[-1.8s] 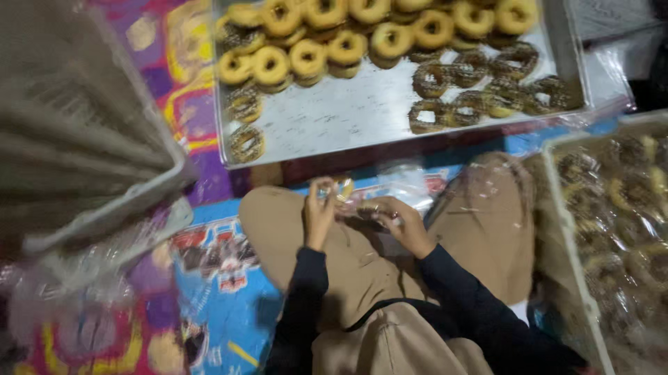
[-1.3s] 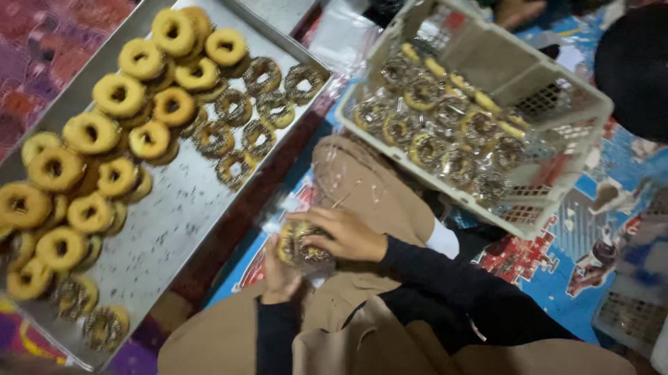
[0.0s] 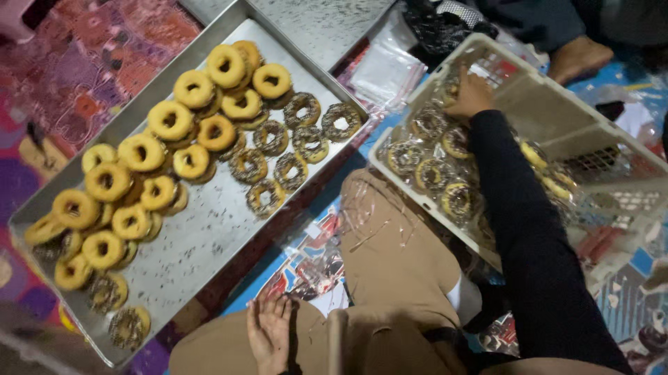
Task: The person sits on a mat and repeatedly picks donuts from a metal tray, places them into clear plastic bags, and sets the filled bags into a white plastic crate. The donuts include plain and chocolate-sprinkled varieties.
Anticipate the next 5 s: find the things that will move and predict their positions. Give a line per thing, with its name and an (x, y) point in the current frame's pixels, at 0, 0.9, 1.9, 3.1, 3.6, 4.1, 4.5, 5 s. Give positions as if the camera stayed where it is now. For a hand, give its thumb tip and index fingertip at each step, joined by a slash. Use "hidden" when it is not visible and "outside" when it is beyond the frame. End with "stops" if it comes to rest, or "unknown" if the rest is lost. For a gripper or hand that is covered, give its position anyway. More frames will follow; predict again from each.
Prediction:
chocolate-sprinkled donut: (106, 291) (106, 291) (106, 291) (192, 314) (286, 323) outside (229, 319) (259, 286)
clear plastic bag: hidden (309, 221) (244, 299) (199, 312) (279, 324) outside (223, 316) (258, 288)
left hand: (250, 303)/(268, 290) (225, 351)/(231, 338) (200, 366)/(187, 329) (150, 365)/(131, 335) (235, 362)/(217, 361) outside (160, 357)/(167, 351) (234, 310)/(230, 318)
right hand: (443, 108)/(462, 59) (311, 229)/(313, 223) (254, 365)/(207, 327) outside/(144, 336) (234, 371)/(187, 336) (297, 244)/(279, 238) (207, 314)/(220, 305) (302, 231)/(303, 225)

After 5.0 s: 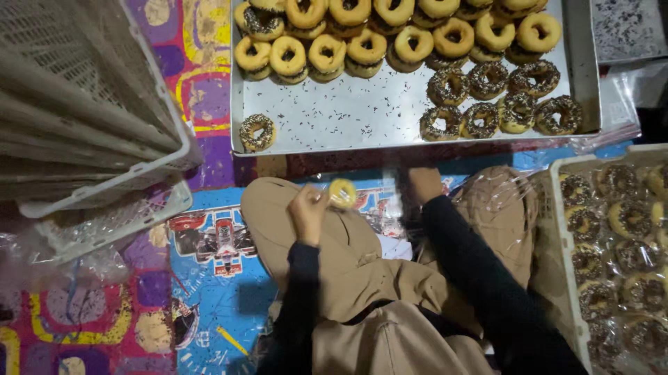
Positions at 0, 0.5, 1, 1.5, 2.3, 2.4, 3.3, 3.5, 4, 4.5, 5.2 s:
chocolate-sprinkled donut: (341, 194) (352, 183) (352, 187) (352, 187) (352, 187) (352, 187) (352, 187) (352, 187) hidden hidden hidden
chocolate-sprinkled donut: (257, 132) (257, 132) (257, 132) (258, 136) (299, 152) (338, 157) (380, 237) (347, 256) (318, 197) (350, 183) (357, 185)
clear plastic bag: (339, 194) (352, 183) (346, 189) (346, 189) hidden hidden hidden hidden hidden hidden hidden
clear plastic bag: hidden (405, 175) (354, 187) (220, 193) (311, 164) (343, 170) (390, 246) (345, 273) (318, 201) (350, 183) (357, 185)
left hand: (326, 193)/(318, 196) (389, 176)/(374, 164) (364, 213)/(349, 181) (195, 189)/(211, 171) (308, 157)/(327, 117) (331, 163)/(348, 129) (380, 221)/(384, 210) (335, 222)/(327, 214) (297, 207)/(292, 211) (345, 184)/(334, 175) (427, 183)/(432, 179)
right hand: (406, 181)/(410, 177) (416, 181)/(409, 170) (368, 194)/(368, 159) (278, 140)/(243, 97) (353, 181)/(378, 117) (362, 183)/(409, 136) (402, 216)/(409, 206) (481, 174)/(496, 149) (340, 197)/(346, 207) (401, 175)/(407, 173) (428, 202)/(420, 189)

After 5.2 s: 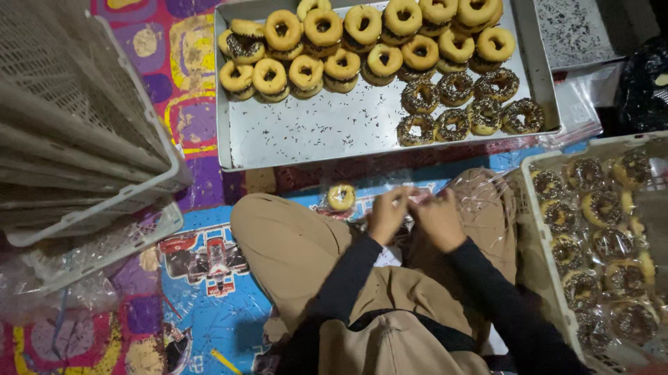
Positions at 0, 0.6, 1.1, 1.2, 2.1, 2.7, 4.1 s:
chocolate-sprinkled donut: (420, 98) (423, 97) (383, 158) (373, 189) (390, 219) (356, 235) (305, 249)
clear plastic bag: (413, 196) (323, 187) (313, 175) (324, 173) (395, 214) (365, 231) (308, 250)
left hand: (410, 193)/(414, 190) (289, 178)/(299, 177) (272, 170)/(293, 155) (287, 171)/(304, 155) (386, 216)/(380, 209) (365, 238)/(366, 233) (293, 252)/(288, 259)
right hand: (413, 212)/(404, 200) (404, 111)/(442, 87) (391, 185)/(436, 115) (377, 220)/(426, 153) (418, 209)/(411, 173) (393, 217)/(396, 205) (326, 252)/(330, 252)

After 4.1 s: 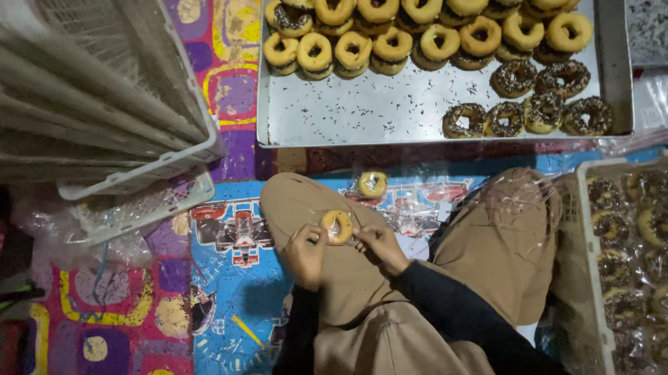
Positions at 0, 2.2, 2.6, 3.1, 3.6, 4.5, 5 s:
pack of clear plastic bags with red strips: (649, 109) (649, 109) (649, 109) (649, 109) (649, 109) (657, 105) (595, 170)
left hand: (324, 228)/(318, 233) (323, 196)/(333, 193) (292, 206)/(302, 202) (294, 199)/(301, 196) (385, 168)/(386, 165) (381, 182)/(380, 180) (510, 182)/(497, 120)
right hand: (356, 232)/(359, 233) (641, 182)/(662, 164) (431, 181)/(434, 180) (474, 189)/(460, 171) outside outside (657, 157)/outside

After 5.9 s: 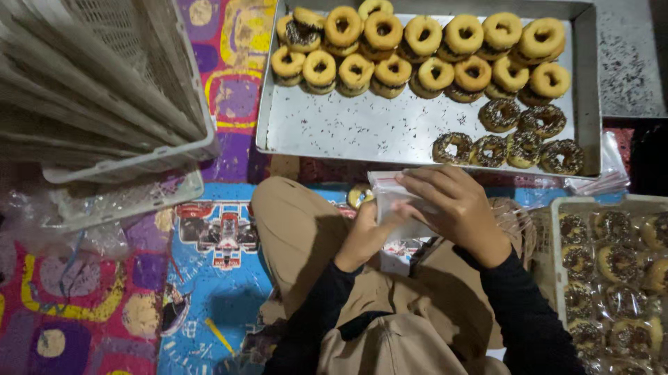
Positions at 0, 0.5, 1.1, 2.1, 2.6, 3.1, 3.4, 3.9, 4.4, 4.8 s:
pack of clear plastic bags with red strips: (402, 200) (414, 215) (408, 214) (389, 237) (389, 236) (387, 224) (385, 213) (390, 193) stops
left hand: (402, 207)/(411, 204) (411, 228)/(410, 219) (400, 220)/(403, 202) (380, 244)/(381, 230) (384, 238)/(383, 226) (368, 234)/(380, 207) (367, 211)/(367, 189) (350, 190)/(345, 192) (337, 183)/(336, 183) (332, 189)/(330, 194)
right hand: (402, 207)/(401, 176) (417, 205)/(422, 190) (423, 179)/(428, 177) (438, 225)/(427, 209) (413, 228)/(413, 217) (422, 211)/(412, 195) (412, 211)/(406, 192) (422, 198)/(420, 175) (427, 207)/(423, 174) (420, 203)/(423, 177)

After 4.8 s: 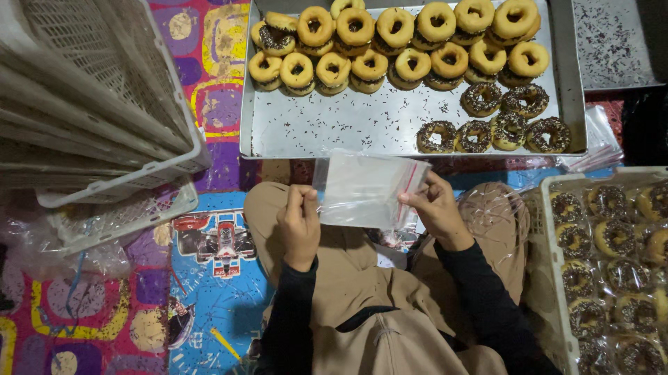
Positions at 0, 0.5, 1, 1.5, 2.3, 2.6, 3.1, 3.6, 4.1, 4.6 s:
pack of clear plastic bags with red strips: (371, 193) (386, 197) (492, 181) (461, 211) (401, 218) (401, 217) (401, 212) (402, 206) stops
clear plastic bag: hidden (332, 193) (387, 204) (411, 204) hidden hidden hidden hidden hidden hidden
clear plastic bag: hidden hidden hidden hidden hidden hidden hidden hidden (435, 206) (323, 211)
left hand: (311, 191)/(311, 196) (322, 195)/(317, 176) (397, 220)/(384, 197) (419, 211)/(398, 170) (382, 217)/(393, 225) (376, 212)/(388, 222) (386, 188)/(385, 203) (385, 187)/(379, 182) (441, 237)/(440, 211) (295, 187)/(303, 191)
right hand: (402, 197)/(403, 171) (416, 193)/(417, 170) (505, 181)/(518, 175) (461, 216)/(459, 189) (397, 241)/(398, 228) (387, 241)/(390, 227) (397, 234)/(401, 222) (411, 208)/(414, 203) (418, 216)/(425, 183) (444, 169)/(462, 152)

